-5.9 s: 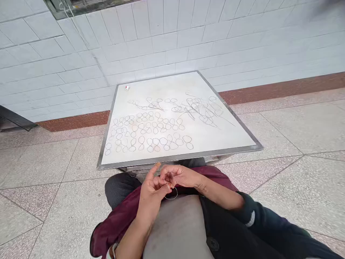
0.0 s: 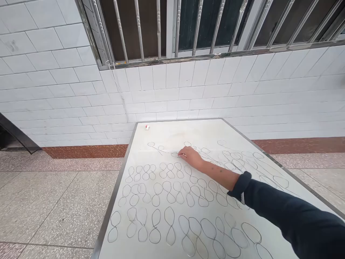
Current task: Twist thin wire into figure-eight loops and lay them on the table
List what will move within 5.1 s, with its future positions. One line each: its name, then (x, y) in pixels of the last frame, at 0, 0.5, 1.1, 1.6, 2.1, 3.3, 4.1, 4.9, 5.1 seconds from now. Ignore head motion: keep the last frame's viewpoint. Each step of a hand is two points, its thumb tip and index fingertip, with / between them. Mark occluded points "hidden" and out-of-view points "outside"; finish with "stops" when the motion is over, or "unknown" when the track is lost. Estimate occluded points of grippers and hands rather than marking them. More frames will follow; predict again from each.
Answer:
thin wire strand: (168, 152) (162, 153) outside hidden hidden hidden hidden outside outside
right hand: (181, 155)/(179, 157) (160, 157)/(161, 154) (163, 244)/(170, 247) unknown

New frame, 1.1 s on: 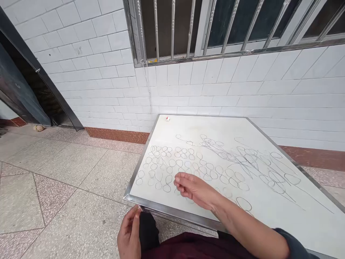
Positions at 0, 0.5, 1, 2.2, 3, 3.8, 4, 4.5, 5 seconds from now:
thin wire strand: (175, 184) (192, 250) outside outside outside (160, 242) (162, 241) (163, 243) outside
left hand: (139, 210)/(138, 204) (176, 223)/(170, 203) (189, 242)/(179, 214) (181, 244)/(171, 221) (171, 234)/(162, 214) (158, 218)/(154, 208) (159, 217)/(155, 208) (158, 218)/(151, 207) (172, 234)/(162, 214)
right hand: (176, 176)/(180, 181) outside outside outside (184, 249)/(182, 253) (168, 163)/(167, 164) (167, 164)/(168, 164) (169, 177)/(163, 174) outside/(174, 243)

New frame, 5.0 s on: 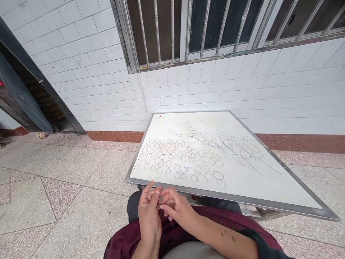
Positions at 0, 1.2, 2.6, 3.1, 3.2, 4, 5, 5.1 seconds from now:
thin wire strand: (163, 206) (175, 211) (182, 210) (185, 209) (186, 210) (191, 217) stops
left hand: (157, 189)/(152, 182) (169, 199)/(163, 190) (178, 202)/(168, 188) (181, 202)/(170, 187) (183, 204)/(172, 188) (188, 218)/(183, 198) (190, 215)/(183, 197) (190, 215)/(182, 197)
right hand: (160, 207)/(160, 198) (174, 214)/(172, 209) (194, 199)/(184, 190) (194, 196)/(184, 190) (195, 196)/(187, 188) (192, 209)/(182, 210) (190, 205)/(185, 205) (189, 205)/(188, 208)

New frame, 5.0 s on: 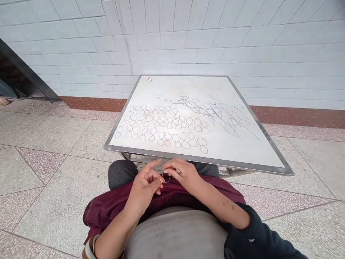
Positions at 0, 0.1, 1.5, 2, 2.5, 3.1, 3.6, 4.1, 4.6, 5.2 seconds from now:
thin wire strand: (165, 178) (165, 177) (164, 178) (164, 178) (166, 180) (166, 179) (170, 172) (169, 170) (167, 172) (168, 174)
left hand: (165, 177)/(160, 162) (165, 177)/(160, 162) (160, 174)/(156, 160) (163, 176)/(159, 161) (165, 179)/(162, 159) (164, 179)/(166, 153) (166, 171)/(162, 152) (166, 168)/(158, 155) stops
right hand: (166, 169)/(162, 169) (166, 168)/(164, 171) (164, 172)/(163, 174) (164, 172)/(167, 178) (165, 174)/(164, 174) (166, 178)/(164, 176) (171, 165)/(172, 166) (171, 164)/(171, 166) stops

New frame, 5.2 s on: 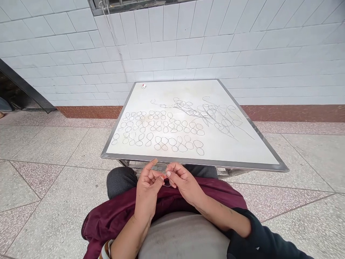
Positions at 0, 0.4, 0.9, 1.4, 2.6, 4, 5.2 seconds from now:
thin wire strand: (166, 179) (166, 181) (165, 178) (165, 183) (164, 187) (163, 182) (158, 185)
left hand: (164, 175)/(156, 161) (165, 178)/(156, 160) (162, 176)/(152, 161) (163, 177)/(154, 161) (167, 182)/(158, 164) (160, 180)/(151, 167) (160, 181)/(153, 168)
right hand: (167, 172)/(167, 173) (166, 174)/(167, 175) (167, 171)/(167, 173) (168, 173)/(164, 178) (166, 176)/(165, 183) (165, 174)/(164, 172) (158, 176)/(151, 172)

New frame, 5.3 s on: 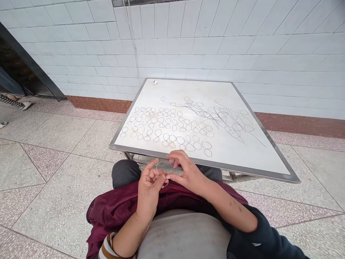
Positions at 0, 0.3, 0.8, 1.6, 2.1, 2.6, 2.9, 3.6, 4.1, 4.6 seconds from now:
thin wire strand: (165, 179) (164, 176) (166, 171) (165, 169) (168, 176) (171, 179) (171, 180) (170, 183) (164, 179) (163, 178)
left hand: (166, 173)/(159, 161) (161, 171)/(157, 161) (156, 170)/(157, 162) (161, 170)/(158, 163) (166, 173)/(163, 164) (168, 175)/(165, 164) (168, 175)/(165, 164) (169, 177)/(165, 165) (162, 172)/(158, 161) (161, 172)/(156, 159)
right hand: (167, 175)/(166, 160) (165, 177)/(165, 166) (168, 171)/(168, 169) (169, 165)/(166, 168) (169, 169)/(168, 174) (170, 171)/(169, 175) (171, 172)/(170, 175) (171, 175)/(171, 178) (169, 177)/(167, 177) (168, 172)/(167, 175)

